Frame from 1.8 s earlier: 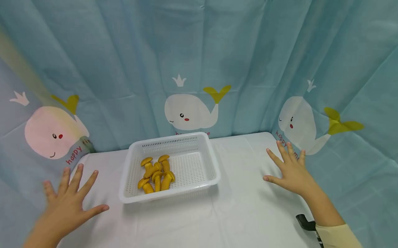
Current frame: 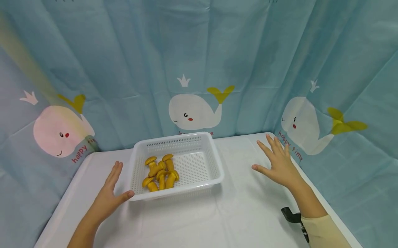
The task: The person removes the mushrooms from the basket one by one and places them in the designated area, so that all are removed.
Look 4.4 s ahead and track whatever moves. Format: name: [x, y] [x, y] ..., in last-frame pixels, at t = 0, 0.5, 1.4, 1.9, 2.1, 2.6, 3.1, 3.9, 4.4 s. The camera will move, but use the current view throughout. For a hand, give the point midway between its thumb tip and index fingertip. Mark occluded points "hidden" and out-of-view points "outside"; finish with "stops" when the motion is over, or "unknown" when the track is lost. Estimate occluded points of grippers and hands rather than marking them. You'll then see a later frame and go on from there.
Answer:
left hand: [123, 177] [128, 183] stops
right hand: [253, 155] [249, 150] [226, 140] [209, 131] [199, 128] [179, 131] [165, 139] [160, 157] [161, 156]

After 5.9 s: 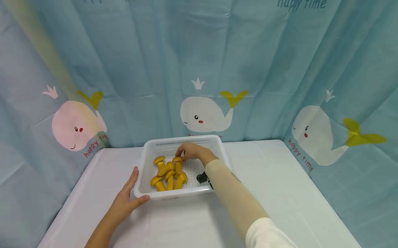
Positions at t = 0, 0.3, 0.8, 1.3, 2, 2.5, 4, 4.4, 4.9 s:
yellow toy mushroom: [178, 165] [178, 164] [178, 165] [179, 166] [179, 153] [189, 150] [230, 150] [233, 150] [233, 153]
right hand: [174, 161] [173, 160] [174, 160] [175, 163] [174, 148] [185, 144] [227, 145] [230, 146] [230, 148]

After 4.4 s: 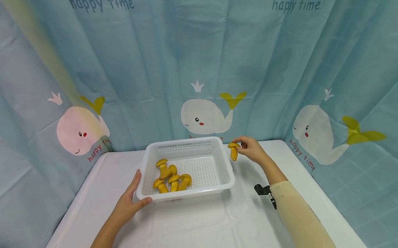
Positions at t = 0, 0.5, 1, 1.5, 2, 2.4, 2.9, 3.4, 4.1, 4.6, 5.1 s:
yellow toy mushroom: [234, 151] [234, 153] [234, 159] [234, 163] stops
right hand: [231, 147] [231, 150] [232, 155] [231, 158] [230, 156] [229, 151] [229, 144] [219, 133] [194, 130] [180, 136] [172, 143]

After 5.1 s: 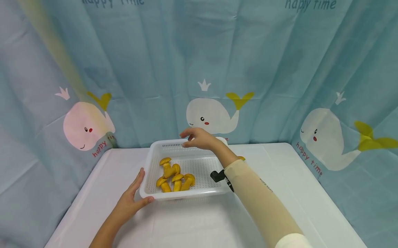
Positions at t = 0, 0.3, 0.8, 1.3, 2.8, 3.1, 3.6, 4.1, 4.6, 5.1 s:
yellow toy mushroom: [172, 171] [172, 171] [172, 171] [172, 171] [172, 171] [172, 171] [172, 170] [169, 164] [173, 160] [182, 161]
right hand: [176, 142] [172, 147] [171, 153] [169, 158] [170, 169] [170, 170] [169, 165] [167, 158] [168, 154] [177, 152]

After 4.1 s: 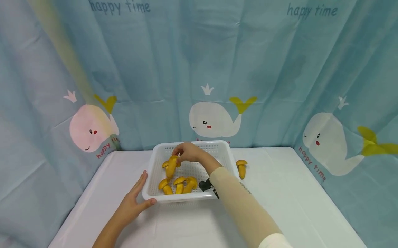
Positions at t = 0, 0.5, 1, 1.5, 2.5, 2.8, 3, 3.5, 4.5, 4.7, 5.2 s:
yellow toy mushroom: [172, 167] [176, 163] [184, 163] [195, 165] [216, 168] [222, 170] [228, 170] [240, 170] [255, 169] [257, 169] [260, 168]
right hand: [170, 160] [171, 156] [180, 155] [192, 157] [215, 161] [222, 162] [228, 164] [241, 164] [256, 162] [258, 162] [260, 161]

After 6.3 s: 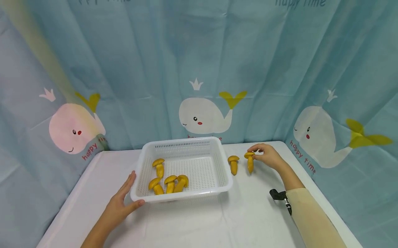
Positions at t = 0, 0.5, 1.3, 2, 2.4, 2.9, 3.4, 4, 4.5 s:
right hand: [247, 154] [246, 155] [245, 155] [243, 155] [242, 154] [239, 148] [235, 140] [221, 133] [204, 129]

